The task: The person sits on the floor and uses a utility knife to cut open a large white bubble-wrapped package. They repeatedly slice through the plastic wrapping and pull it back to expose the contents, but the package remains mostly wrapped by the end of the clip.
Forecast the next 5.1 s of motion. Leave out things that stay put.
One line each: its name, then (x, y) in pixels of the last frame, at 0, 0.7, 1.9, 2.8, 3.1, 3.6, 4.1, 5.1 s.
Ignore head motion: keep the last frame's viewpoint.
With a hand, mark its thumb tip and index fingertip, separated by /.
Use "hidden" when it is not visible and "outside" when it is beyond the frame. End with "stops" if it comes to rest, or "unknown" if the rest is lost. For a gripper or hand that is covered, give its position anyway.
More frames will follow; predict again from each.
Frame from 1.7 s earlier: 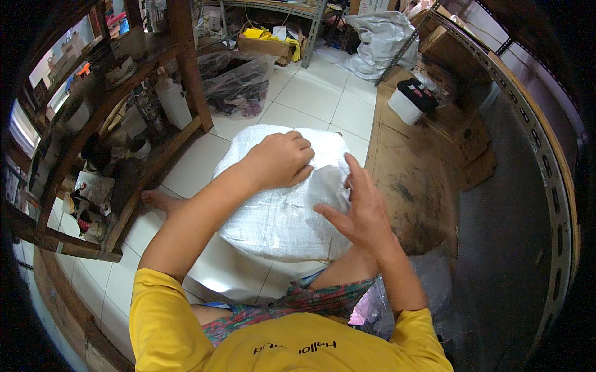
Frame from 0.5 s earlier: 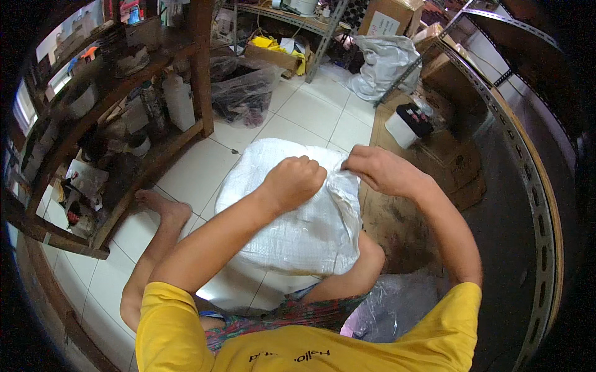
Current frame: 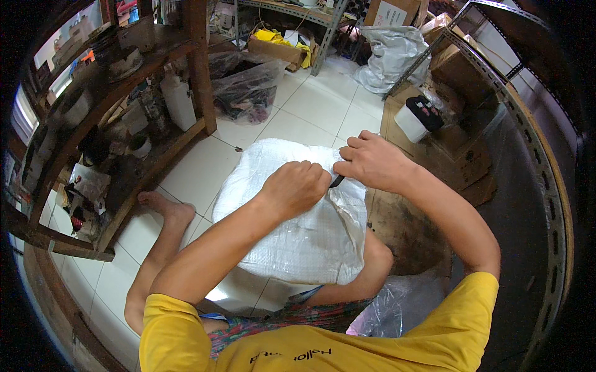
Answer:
large white wrapped package: (292, 211) (295, 211) (292, 213) (298, 212) (296, 214) (294, 216) (294, 220) (304, 216)
utility knife with dark blade: (339, 179) (336, 170) (353, 181) (398, 194) (401, 194) (406, 190) (390, 202) (400, 213)
left hand: (316, 185)/(314, 185) (311, 170)/(309, 168) (318, 178)/(311, 172) (289, 215)/(275, 172) (231, 213)/(228, 191) (240, 234)/(227, 207) (237, 212)/(247, 201) (235, 203)/(248, 211)
right hand: (349, 172)/(348, 170) (343, 168)/(342, 159) (333, 201)/(336, 173) (372, 196)/(370, 184) (374, 196)/(372, 182) (383, 189)/(383, 172) (373, 196)/(376, 183) (391, 208)/(385, 194)

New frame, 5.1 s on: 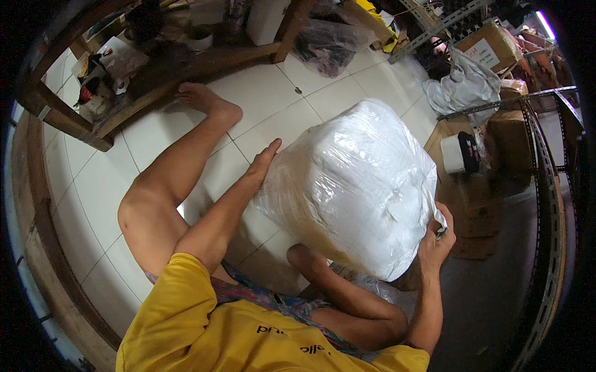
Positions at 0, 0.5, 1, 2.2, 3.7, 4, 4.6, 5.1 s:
large white wrapped package: (349, 189) (377, 217) (380, 203) (377, 194) (394, 200) (392, 201) (387, 205) (387, 207)
utility knife with dark blade: (441, 230) hidden hidden (408, 233) (391, 249) (422, 237) (399, 264) (409, 252)
left hand: (277, 142)/(282, 156) (331, 157)/(326, 164) (365, 164)/(346, 131) (318, 190)/(315, 172) (384, 178)/(385, 153) (383, 179)/(383, 160) (387, 236)/(401, 219) (397, 232)/(407, 211)
right hand: (434, 222)/(437, 206) (433, 264)/(431, 258) (395, 247)/(393, 246) (395, 227)/(410, 211) (389, 243)/(406, 219) (413, 233)/(426, 222) (389, 257)/(408, 238) (399, 250)/(413, 232)

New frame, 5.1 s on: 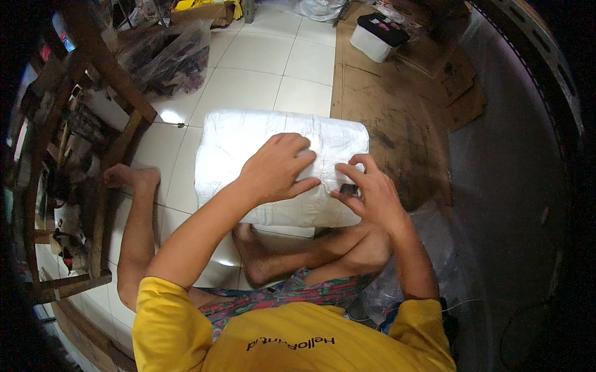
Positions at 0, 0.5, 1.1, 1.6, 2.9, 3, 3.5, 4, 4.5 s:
utility knife with dark blade: (351, 190) (343, 181) (359, 175) (340, 167) (353, 189) (355, 188) (349, 203) (334, 195) (338, 200)
left hand: (315, 182)/(309, 154) (308, 190)/(291, 149) (305, 204)/(290, 165) (316, 199)/(314, 165) (316, 199)/(323, 181) (317, 194)/(321, 182) (318, 186)/(320, 179) (319, 185)/(321, 177) (307, 187)/(317, 177)
right hand: (335, 197)/(341, 166) (332, 189)/(330, 159) (354, 187)/(353, 172) (329, 188)/(330, 165) (336, 203)/(337, 184) (338, 201)/(338, 179) (342, 211)/(350, 191) (330, 200)/(338, 199) (330, 203)/(339, 198)

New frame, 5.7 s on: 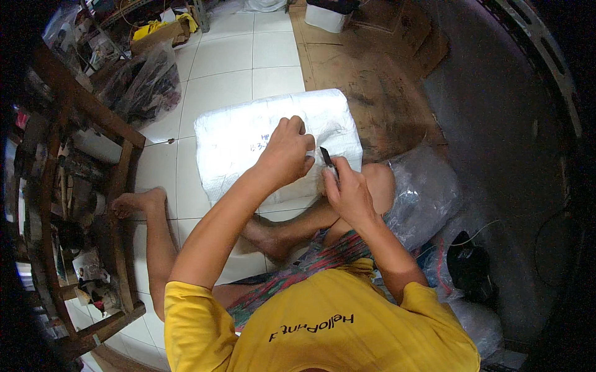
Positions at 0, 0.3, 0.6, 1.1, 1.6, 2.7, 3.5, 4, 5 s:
utility knife with dark blade: (330, 165) (323, 162) (318, 158) (317, 159) (332, 181) hidden (384, 137) (385, 141) (340, 115)
left hand: (309, 159)/(307, 150) (308, 157)/(305, 147) (309, 159)/(305, 150) (306, 166)/(306, 159) (307, 170)/(313, 159) (312, 146)/(307, 123) (333, 124)/(324, 116) (320, 120)/(318, 120) (322, 117)/(320, 117)
right hand: (326, 172)/(331, 164) (322, 169)/(327, 164) (318, 168)/(325, 168) (317, 169)/(323, 169) (327, 187)/(332, 181) (346, 156)/(325, 141) (369, 149)/(372, 140) (367, 151)/(369, 142) (352, 110)/(346, 108)

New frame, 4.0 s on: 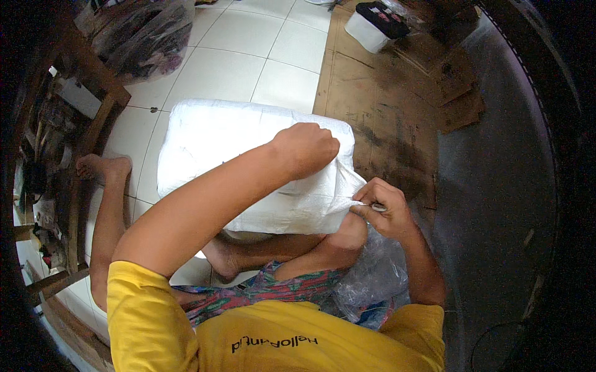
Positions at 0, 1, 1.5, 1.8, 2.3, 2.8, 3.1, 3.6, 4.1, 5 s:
utility knife with dark blade: (377, 207) (340, 157) (347, 149) (357, 130) (334, 128) (344, 126) (343, 133) (380, 160) (385, 166) (370, 176)
left hand: (316, 155)/(314, 153) (319, 153)/(317, 151) (312, 136)/(309, 136) (307, 124)/(315, 125) (317, 148)/(310, 132) (324, 139)/(320, 132) (323, 136)/(322, 126) (343, 154)/(335, 132) (349, 141)/(347, 132) (324, 83)/(310, 87)
right hand: (353, 211)/(360, 201) (356, 157)/(350, 152) (362, 150)/(354, 146) (355, 142)/(353, 131) (334, 151)/(344, 129) (335, 151)/(349, 130) (332, 155)/(348, 133) (361, 165)/(367, 148) (364, 169)/(369, 155) (356, 171)/(354, 170)

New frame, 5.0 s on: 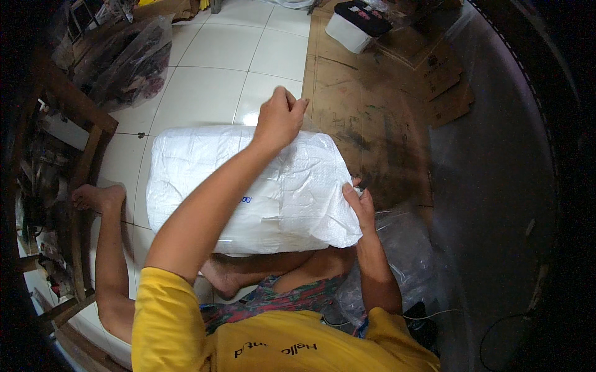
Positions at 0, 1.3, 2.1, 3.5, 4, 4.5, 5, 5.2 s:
utility knife with dark blade: (360, 189) (365, 201) (374, 203) (325, 240) (321, 232) (338, 250) (349, 213) (370, 210)
left hand: (306, 101)/(292, 105) (293, 183)/(299, 167) (302, 242)/(313, 219) (309, 238)/(306, 232) (309, 246)/(307, 237) (279, 261)/(287, 248) (302, 249)/(310, 229) (309, 247)/(313, 226)
right hand: (345, 186)/(344, 184) (342, 205)/(353, 185) (353, 198)/(352, 197) (320, 249)/(323, 238) (315, 240)/(320, 232) (324, 243)/(330, 234) (331, 208)/(344, 204) (348, 196)/(351, 207)

